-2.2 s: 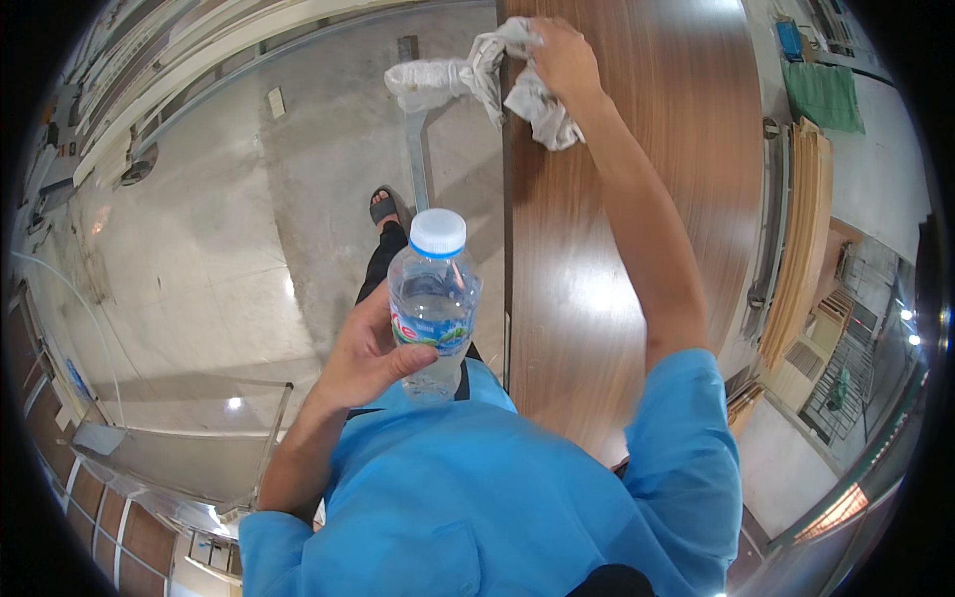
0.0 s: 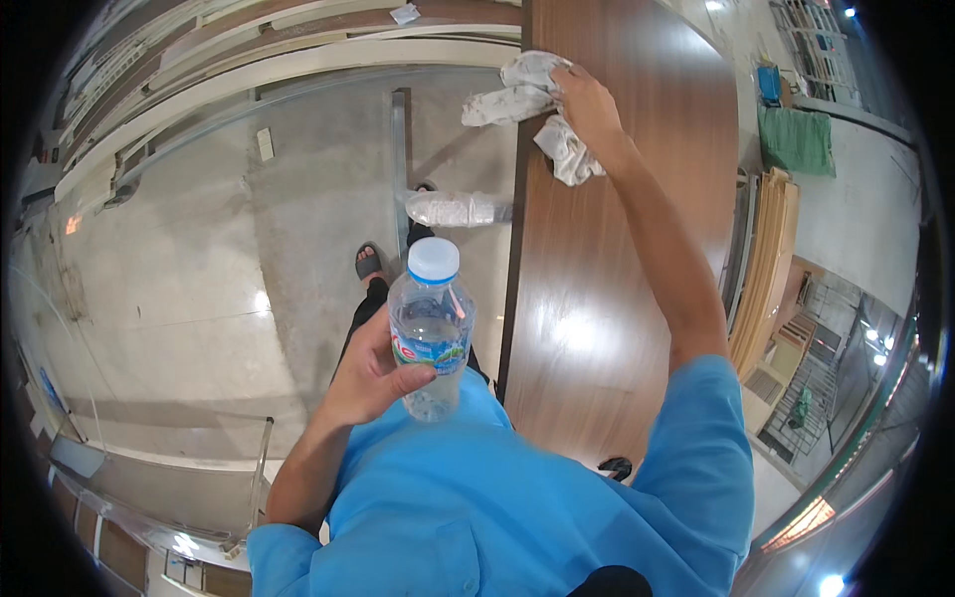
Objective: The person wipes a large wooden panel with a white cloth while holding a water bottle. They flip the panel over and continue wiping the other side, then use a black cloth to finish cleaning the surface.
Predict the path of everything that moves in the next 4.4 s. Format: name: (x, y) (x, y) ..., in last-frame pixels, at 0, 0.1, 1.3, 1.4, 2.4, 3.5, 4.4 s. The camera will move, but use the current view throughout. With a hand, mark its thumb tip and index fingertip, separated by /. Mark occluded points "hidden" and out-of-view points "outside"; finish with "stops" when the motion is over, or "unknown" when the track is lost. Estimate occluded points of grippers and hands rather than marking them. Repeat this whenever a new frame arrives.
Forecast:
clear plastic water bottle: (431, 334) (433, 331) (459, 327) (456, 330) (480, 324) (458, 291) (538, 56)
white cloth: (540, 112) (540, 112) (538, 118) (532, 145) (553, 237) (538, 216) (508, 250)
left hand: (434, 381)/(435, 297) (436, 379)/(437, 296) (465, 370)/(461, 288) (460, 377)/(460, 296) (483, 357)/(475, 299) (461, 332)/(459, 268) (544, 79)/(533, 72)
right hand: (564, 101)/(554, 86) (564, 99)/(554, 83) (539, 118)/(551, 85) (524, 186)/(537, 144) (565, 267)/(590, 244) (521, 219)/(521, 183) (468, 278)/(491, 239)

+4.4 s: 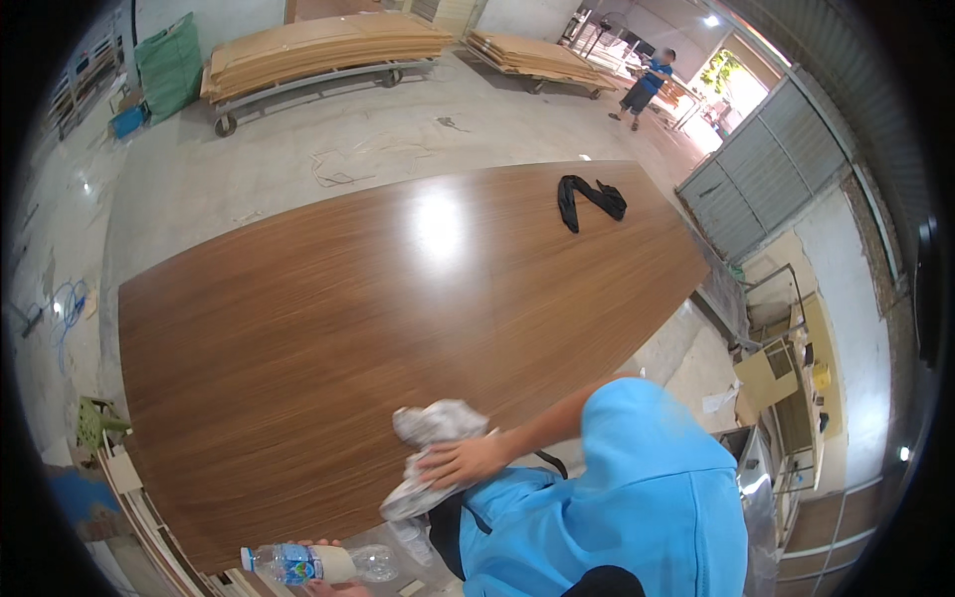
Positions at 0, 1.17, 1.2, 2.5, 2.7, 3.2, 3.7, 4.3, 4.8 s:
clear plastic water bottle: (316, 564) outside outside outside outside outside outside stops
white cloth: (430, 466) (259, 520) (271, 522) (235, 510) (238, 506) (234, 507) (282, 502) (236, 511) (237, 508)
left hand: (335, 565)/(317, 546) outside outside outside/(359, 588) outside/(361, 589) outside/(359, 596) outside outside/(373, 595) outside
right hand: (464, 486)/(430, 488) (269, 531)/(251, 538) (279, 530)/(263, 539) (209, 518)/(207, 522) (212, 515)/(210, 520) (207, 512)/(206, 515) (265, 507)/(262, 509) (208, 525)/(205, 527) (206, 521)/(204, 524)

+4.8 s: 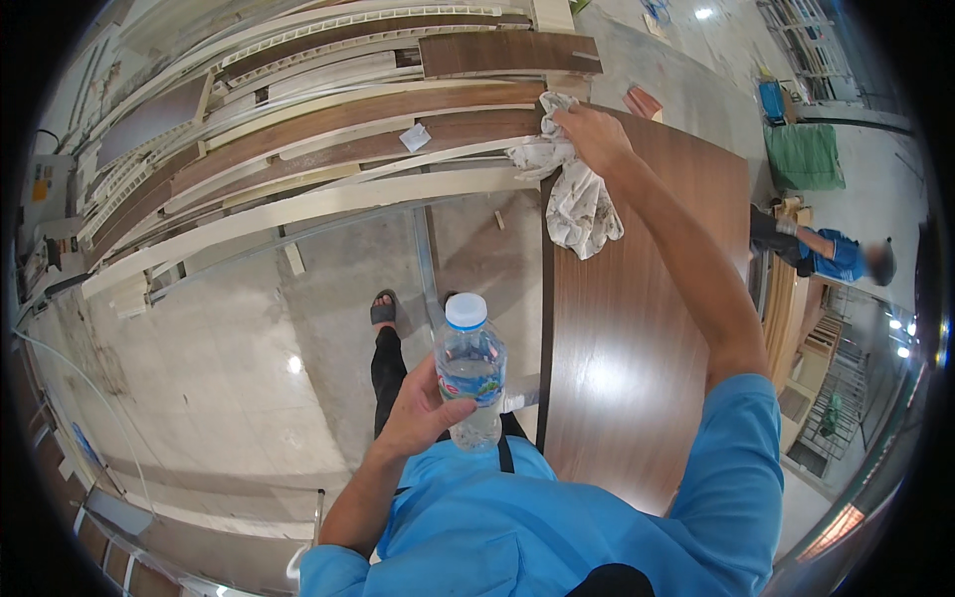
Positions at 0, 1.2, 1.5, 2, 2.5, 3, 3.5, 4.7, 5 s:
clear plastic water bottle: (470, 373) (481, 377) (490, 380) (495, 373) (461, 370) (463, 371) (475, 371) (654, 440) (639, 491)
white cloth: (571, 187) (558, 207) (558, 191) (559, 189) (578, 211) (562, 216) (624, 245) (694, 363) (546, 548)
left hand: (476, 409)/(473, 348) (483, 407)/(482, 352) (495, 412)/(492, 352) (499, 407)/(492, 337) (468, 402)/(464, 337) (463, 406)/(462, 346) (480, 404)/(474, 344) (662, 470)/(648, 408) (640, 514)/(642, 464)
right hand: (567, 128)/(561, 120) (566, 154)/(572, 146) (558, 134)/(571, 135) (561, 133)/(573, 135) (606, 189)/(613, 180) (553, 216)/(563, 182) (622, 227)/(650, 217) (701, 365)/(713, 370) (562, 532)/(567, 541)

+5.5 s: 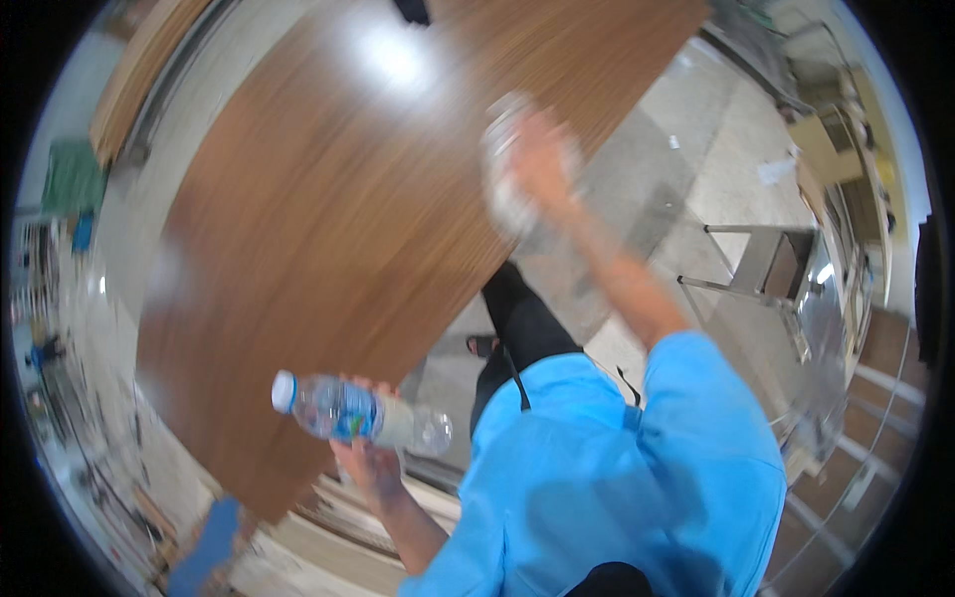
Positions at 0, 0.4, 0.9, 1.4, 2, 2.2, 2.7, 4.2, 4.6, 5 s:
clear plastic water bottle: (355, 413) (435, 272) (580, 102) (632, 68) outside (691, 1) outside (860, 238) (853, 261) (839, 270)
white cloth: (522, 164) (460, 177) (655, 47) (644, 49) (609, 41) outside (577, 4) (718, 113) (816, 242) (820, 269)
black cloth: (412, 10) (412, 10) (412, 10) (412, 10) (412, 10) (412, 10) (577, 50) (717, 94) (814, 216) (823, 256)
left hand: (366, 442)/(342, 377) (434, 335)/(381, 299) (576, 138)/(492, 134) (633, 95)/(544, 95) (701, 41)/(636, 49) (703, 54)/(636, 63) (655, 50)/(590, 75) (839, 242)/(845, 254) (835, 268)/(840, 275) (821, 275)/(828, 279)
right hand: (510, 164)/(519, 126) (439, 178)/(428, 124) (631, 32)/(649, 22) (638, 30)/(651, 16) (575, 19)/(561, 7) outside (588, 22)/(569, 14) (698, 91)/(689, 96) (816, 244)/(813, 252) (812, 248)/(808, 266)

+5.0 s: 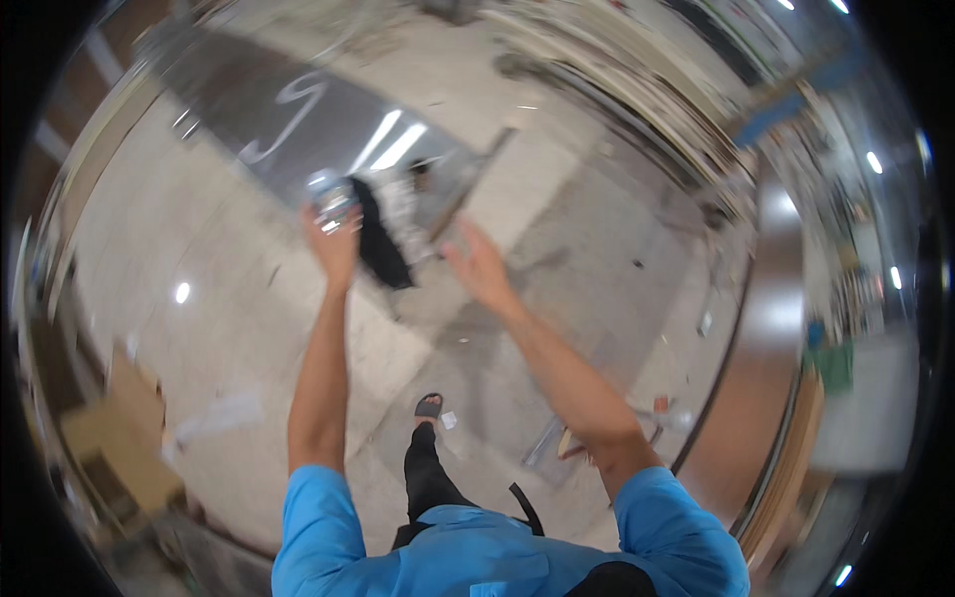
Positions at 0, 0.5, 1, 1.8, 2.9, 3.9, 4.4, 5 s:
large brown wooden panel: (761, 366) (761, 366) (757, 455) (787, 451) (797, 493) (812, 516) (809, 521) (798, 527)
left hand: (354, 209)/(310, 200) (397, 307)/(376, 304) (645, 476)/(625, 468) (629, 478)/(599, 478) (653, 523)/(630, 525) (657, 514)/(655, 510) (659, 512)/(653, 510) (653, 507)/(652, 512)
right hand: (447, 252)/(462, 223) (536, 571)/(530, 569) (595, 581)/(591, 576) (700, 539)/(688, 538) (759, 547)/(749, 554) unknown

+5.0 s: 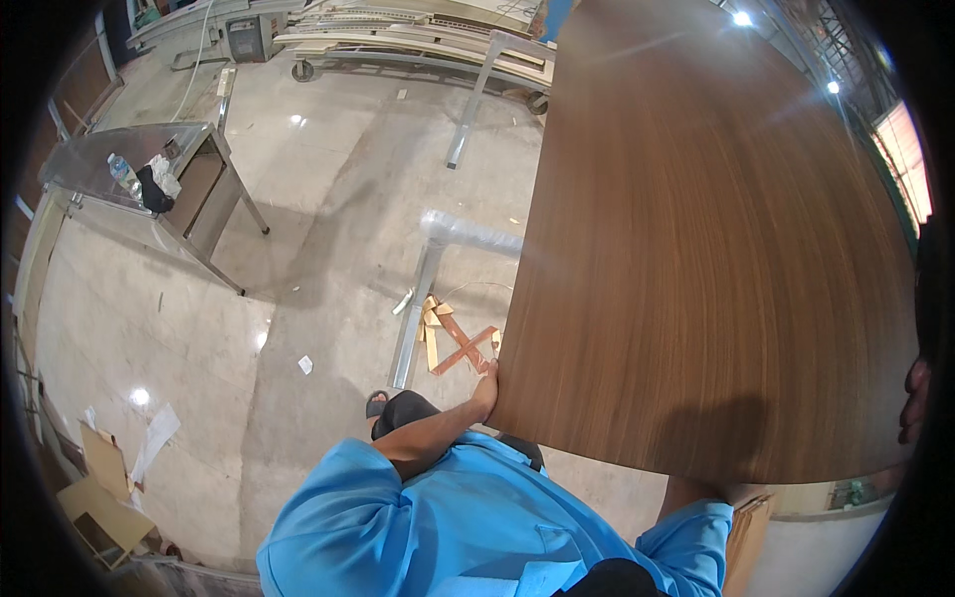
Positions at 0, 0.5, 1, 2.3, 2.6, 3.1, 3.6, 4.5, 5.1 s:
large brown wooden panel: (694, 231) (664, 236) (676, 223) (752, 177) (553, 105) (591, 147) (633, 265) (571, 232) (567, 238)

